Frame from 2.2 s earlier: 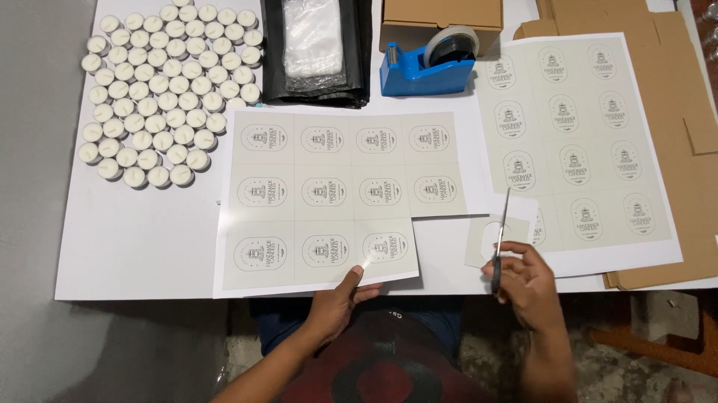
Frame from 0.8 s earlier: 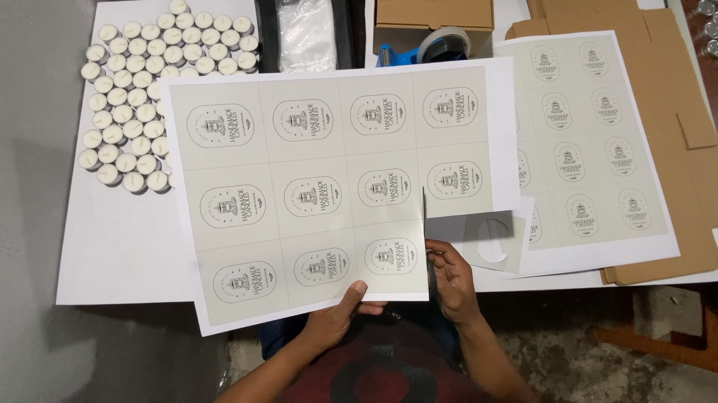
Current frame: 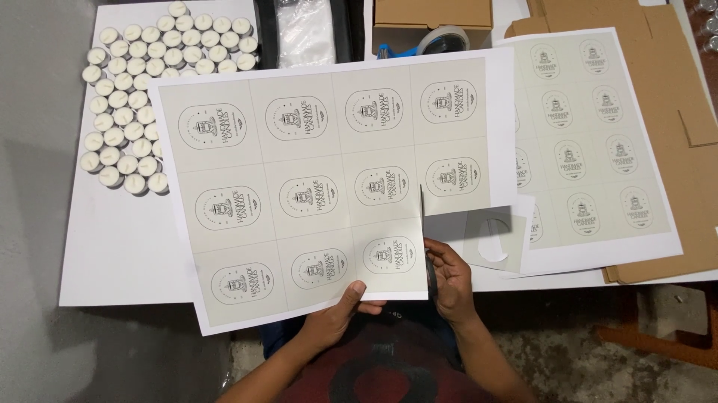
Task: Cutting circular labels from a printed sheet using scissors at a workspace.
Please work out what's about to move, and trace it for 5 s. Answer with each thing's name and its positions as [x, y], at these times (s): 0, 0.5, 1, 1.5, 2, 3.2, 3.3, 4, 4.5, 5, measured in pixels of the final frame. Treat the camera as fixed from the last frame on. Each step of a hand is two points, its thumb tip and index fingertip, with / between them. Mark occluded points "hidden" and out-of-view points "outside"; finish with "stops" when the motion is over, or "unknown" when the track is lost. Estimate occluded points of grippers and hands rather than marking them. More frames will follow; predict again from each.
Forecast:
black-handled scissors: [426, 240] [425, 238] [424, 238] [423, 238] [423, 237] [416, 225] stops
left hand: [362, 281]/[377, 284] [360, 279]/[377, 290] [359, 280]/[376, 283] [360, 278]/[376, 287] [359, 278]/[375, 285] [358, 269]/[370, 271] stops
right hand: [428, 271]/[422, 240] [426, 268]/[421, 240] [424, 268]/[421, 240] [424, 268]/[420, 239] [421, 269]/[422, 240] [417, 252]/[415, 226] stops

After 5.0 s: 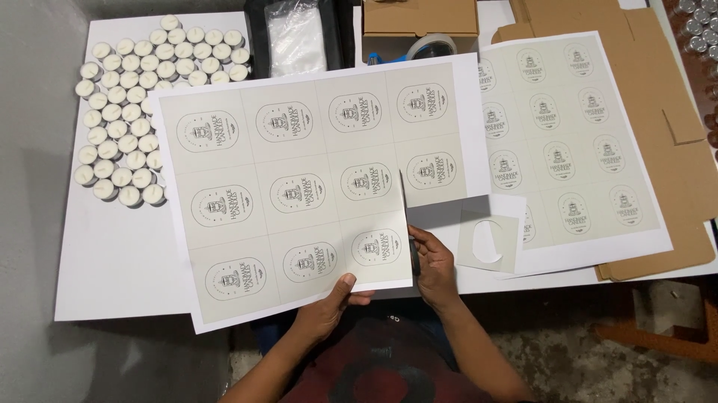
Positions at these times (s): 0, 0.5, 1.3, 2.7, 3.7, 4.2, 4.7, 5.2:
black-handled scissors: [408, 225] [407, 225] [403, 221] [411, 209] stops
left hand: [353, 274]/[364, 274] [352, 274]/[365, 279] [350, 271]/[362, 275] [352, 274]/[372, 290] [351, 273]/[371, 293] [351, 273]/[369, 284] [349, 275]/[370, 302] [351, 279]/[371, 299]
right hand: [411, 252]/[407, 228] [408, 253]/[407, 228] [406, 245]/[405, 223] [411, 238]/[409, 211] stops

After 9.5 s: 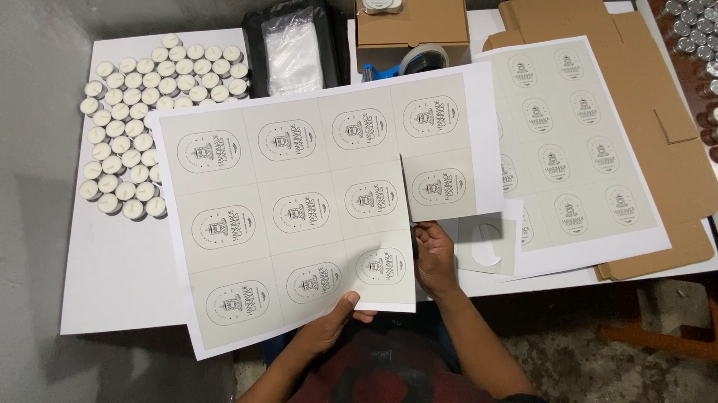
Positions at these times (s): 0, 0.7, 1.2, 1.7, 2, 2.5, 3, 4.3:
printed label sheet with one corner cut out: [337, 205] [335, 204] [340, 187] [327, 156] [316, 134] [352, 147] [349, 135] [317, 170]
black-handled scissors: [408, 210] [407, 210] [409, 209] [399, 248] [477, 242] [513, 111] [475, 146] [423, 177]
left hand: [352, 292]/[371, 322] [351, 290]/[373, 319] [346, 273]/[360, 302] [320, 253]/[326, 259] [296, 230]/[301, 229] [289, 219]/[297, 203] [278, 175]/[284, 152] [240, 180]/[217, 168]
right hand: [408, 237]/[411, 227] [406, 236]/[408, 224] [407, 235]/[401, 222] [405, 281]/[387, 257] [448, 280]/[457, 238] [473, 154]/[495, 121] [454, 173]/[472, 139] [409, 205]/[426, 176]

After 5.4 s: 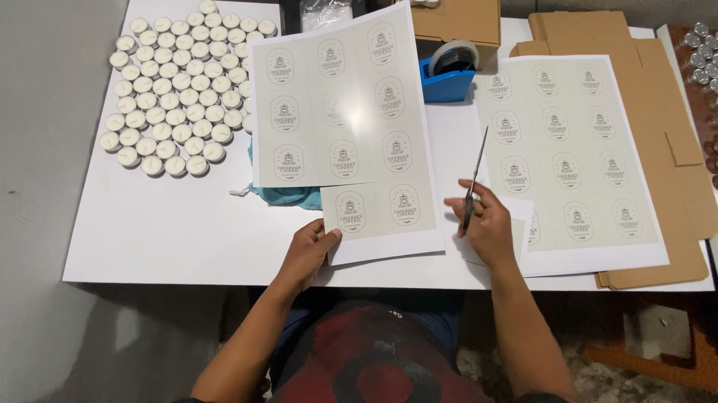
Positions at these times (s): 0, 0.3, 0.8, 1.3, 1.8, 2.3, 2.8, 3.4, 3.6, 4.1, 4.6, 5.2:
black-handled scissors: [472, 185] [444, 251] [408, 297] [407, 300] [402, 283] [399, 278] stops
left hand: [341, 229]/[343, 220] [352, 241]/[340, 217] [363, 243]/[349, 217] stops
right hand: [451, 202]/[460, 185] [432, 273]/[427, 254] [401, 320]/[403, 306] [406, 324]/[402, 312] [397, 306]/[394, 297] [393, 299]/[390, 291] stops

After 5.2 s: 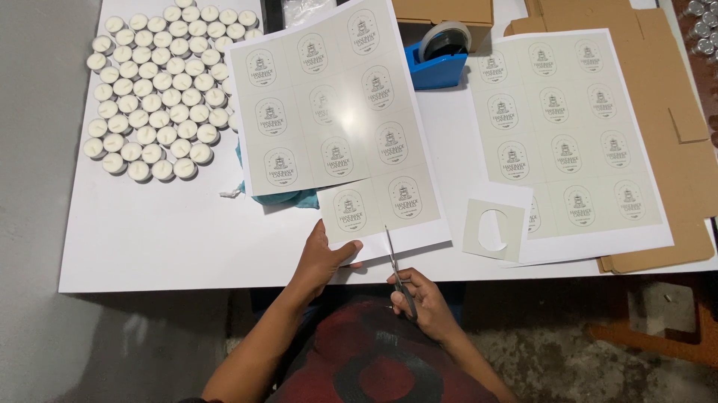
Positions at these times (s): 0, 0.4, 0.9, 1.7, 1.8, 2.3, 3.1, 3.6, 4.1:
printed label sheet with one corner cut out: [331, 131] [331, 131] [332, 131] [328, 129] [328, 128] [328, 112] [327, 101] stops
black-handled scissors: [397, 272] [397, 272] [398, 273] [397, 273] [397, 272] [397, 247] [395, 233] stops
left hand: [361, 242]/[347, 217] [361, 242]/[346, 216] [361, 243]/[346, 216] [362, 243]/[346, 214] [362, 243]/[346, 212] [362, 224]/[345, 199] [361, 211]/[343, 185] stops
right hand: [393, 295]/[388, 285] [394, 296]/[389, 285] [392, 295]/[390, 285] [391, 295]/[387, 281] [391, 293]/[388, 279] [389, 268]/[387, 256] [390, 248]/[385, 239] stops

